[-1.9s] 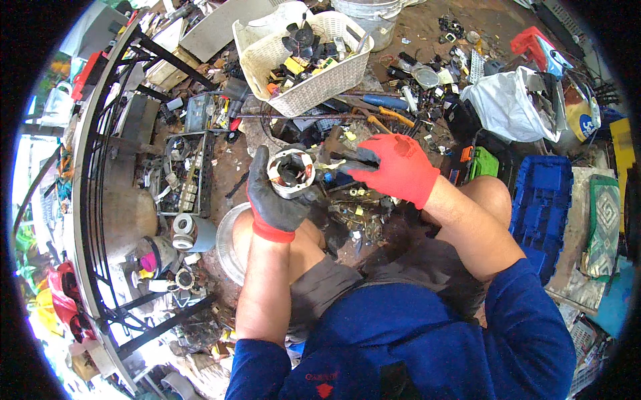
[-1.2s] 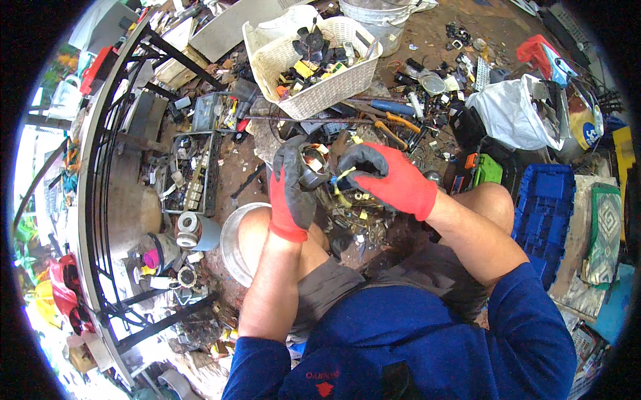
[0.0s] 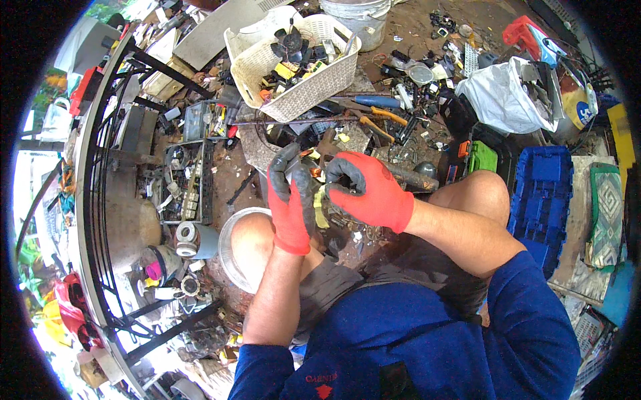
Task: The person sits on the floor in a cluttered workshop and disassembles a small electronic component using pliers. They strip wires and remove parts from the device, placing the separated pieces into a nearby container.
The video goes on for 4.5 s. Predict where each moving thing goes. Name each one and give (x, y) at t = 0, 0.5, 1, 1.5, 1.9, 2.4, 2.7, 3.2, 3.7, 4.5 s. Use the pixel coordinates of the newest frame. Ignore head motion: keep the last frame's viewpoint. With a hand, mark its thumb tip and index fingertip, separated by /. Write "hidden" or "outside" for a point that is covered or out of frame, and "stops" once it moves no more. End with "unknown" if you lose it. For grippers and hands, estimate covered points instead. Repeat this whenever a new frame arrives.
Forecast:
small motor stator with copper windings: (301, 171) (293, 170) (283, 169) (276, 178) (291, 187) (282, 193) (293, 188) (291, 183) (259, 184) (269, 189)
yellow-handled cutting pliers: (368, 115) (368, 115) (368, 115) (365, 114) (370, 103) (312, 164) (319, 169) (337, 152) (335, 158) (331, 171)
left hand: (301, 170)/(291, 149) (276, 166)/(274, 149) (246, 171)/(270, 147) (236, 174)/(276, 156) (260, 170)/(296, 158) (246, 181)/(278, 162) (265, 175)/(295, 162) (263, 169)/(290, 154) (238, 176)/(251, 156) (252, 174)/(266, 156)
right hand: (331, 192)/(333, 176) (343, 179)/(340, 172) (390, 114)/(393, 95) (376, 141)/(383, 113) (389, 117)/(399, 98) (349, 162)/(345, 154) (327, 217)/(336, 151) (349, 185)/(335, 164) (366, 178)/(355, 152) (377, 201)/(357, 178)

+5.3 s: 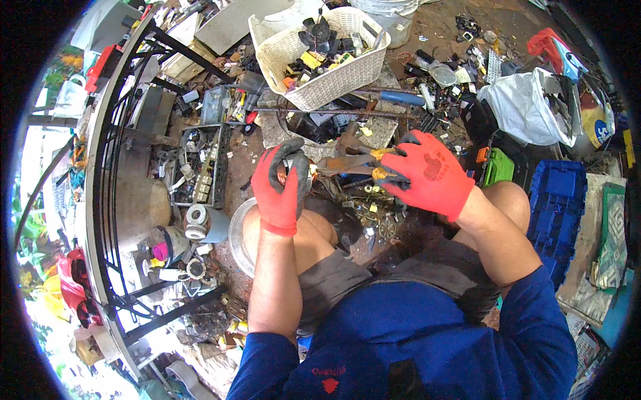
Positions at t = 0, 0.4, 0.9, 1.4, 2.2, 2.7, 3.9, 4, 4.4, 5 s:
small motor stator with copper windings: (298, 171) (289, 169) (285, 170) (293, 171) (284, 165) (263, 164) (270, 164) (272, 164) (279, 163) (278, 165)
yellow-handled cutting pliers: (367, 164) (350, 171) (354, 160) (360, 159) (346, 172) (352, 165) (338, 174) (338, 174) (343, 171) (341, 167)
left hand: (298, 160)/(295, 144) (291, 157)/(286, 138) (272, 155)/(280, 141) (290, 157)/(289, 142) (285, 160)/(272, 140) (226, 158)/(255, 138) (231, 159)/(269, 140) (232, 159)/(270, 138) (262, 156)/(273, 140) (257, 160)/(278, 141)
right hand: (392, 186)/(384, 161) (363, 192)/(366, 176) (383, 188)/(378, 165) (391, 188)/(384, 163) (355, 188)/(351, 187) (364, 184)/(361, 171) (367, 220)/(357, 188) (365, 221)/(356, 186) (371, 210)/(362, 181) (349, 187)/(348, 178)

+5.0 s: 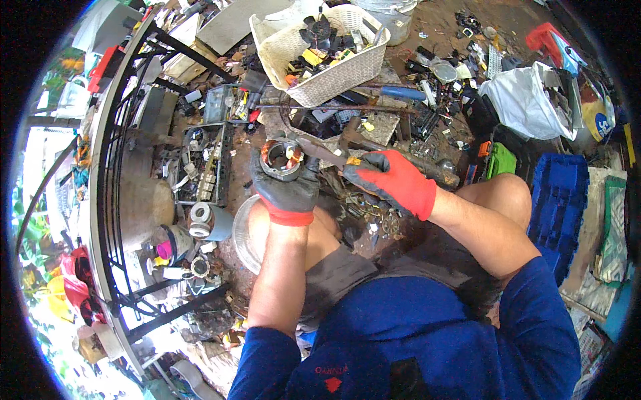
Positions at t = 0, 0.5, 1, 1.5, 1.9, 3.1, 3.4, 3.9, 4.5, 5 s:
small motor stator with copper windings: (281, 159) (293, 161) (333, 170) (317, 164) (303, 149) (300, 154) (303, 154) (299, 155) (278, 162) (281, 176)
yellow-handled cutting pliers: (344, 160) (357, 120) (345, 142) (416, 74) (379, 105) (353, 143) (355, 145) (347, 159) (351, 176) (351, 185)
left hand: (261, 155)/(281, 136) (260, 147)/(292, 135) (308, 141)/(341, 141) (289, 140)/(323, 140) (268, 146)/(296, 126) (269, 144)/(297, 133) (280, 145)/(298, 137) (286, 147)/(288, 134) (296, 173)/(267, 139) (302, 194)/(281, 155)
right hand: (352, 179)/(351, 172) (369, 171)/(359, 139) (361, 173)/(362, 141) (414, 108)/(422, 92) (396, 128)/(378, 113) (376, 182)/(371, 154) (379, 177)/(374, 150) (361, 187)/(363, 162) (384, 209)/(358, 186) (403, 211)/(375, 199)

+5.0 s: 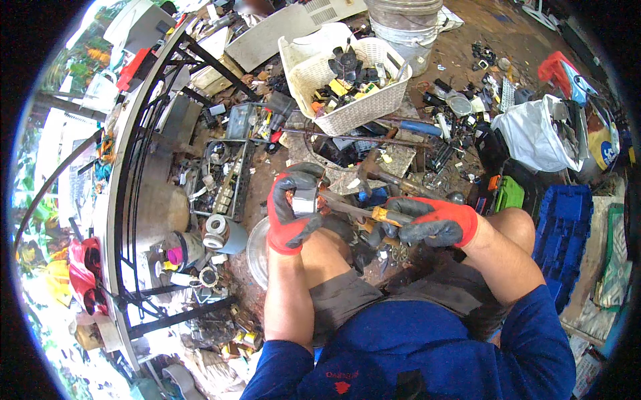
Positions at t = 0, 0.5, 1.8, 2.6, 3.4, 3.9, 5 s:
small motor stator with copper windings: (306, 200) (310, 197) (317, 193) (325, 190) stops
left hand: (325, 218)/(309, 180) (322, 210)/(310, 173) (313, 177)/(320, 167) (292, 171)/(328, 166) (298, 174)/(329, 168) (298, 173)/(328, 170) (307, 181)/(319, 167)
right hand: (414, 239)/(390, 228) (393, 264)/(365, 233) (389, 256)/(364, 216) (380, 255)/(362, 210) (377, 242)/(366, 213) (370, 235)/(364, 211) (376, 247)/(362, 232)

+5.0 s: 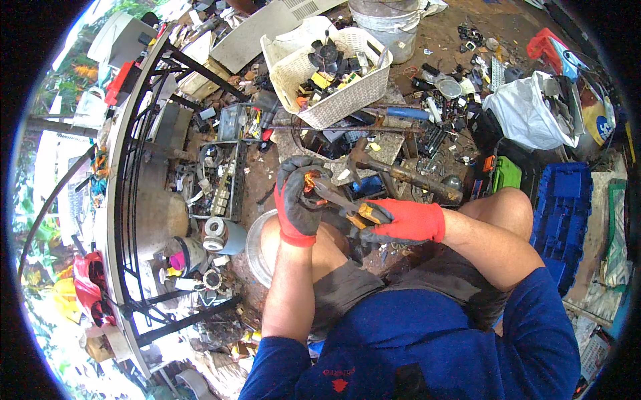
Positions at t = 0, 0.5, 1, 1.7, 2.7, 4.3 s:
small motor stator with copper windings: (314, 188) (316, 189) (313, 189) (314, 188) (311, 187) (302, 181)
yellow-handled cutting pliers: (355, 209) (355, 209) (355, 209) (355, 203) (354, 205) (349, 192)
right hand: (368, 237)/(354, 223) (367, 236)/(354, 221) (367, 228)/(351, 214) (353, 224)/(358, 199) (365, 229)/(353, 211) (362, 207)/(369, 185)

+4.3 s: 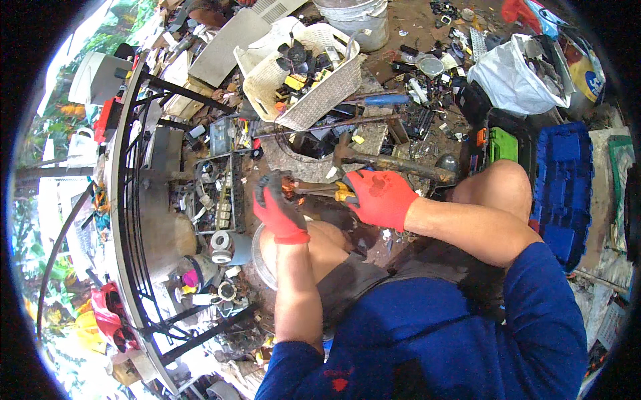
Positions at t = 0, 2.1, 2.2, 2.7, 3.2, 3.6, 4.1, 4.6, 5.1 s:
small motor stator with copper windings: (285, 189) (289, 189) (282, 187) (296, 194) (295, 193) (293, 190) (296, 182) (308, 147) (291, 153)
yellow-handled cutting pliers: (334, 191) (337, 198) (342, 195) (345, 212) (344, 213) (343, 207) (353, 209) (403, 233) (547, 220)
left hand: (271, 182)/(276, 174) (289, 181)/(286, 170) (285, 176)/(280, 165) (275, 184)/(289, 169) (275, 185)/(286, 172) (295, 184)/(287, 169) (299, 172)/(298, 165) (324, 156)/(305, 143) (302, 163)/(286, 146)
right hand: (349, 204)/(353, 181) (341, 216)/(347, 207) (344, 215)/(352, 210) (354, 232)/(348, 220) (354, 234)/(346, 227) (346, 227)/(340, 216) (357, 226)/(356, 219) (407, 254)/(398, 239) (540, 228)/(543, 219)

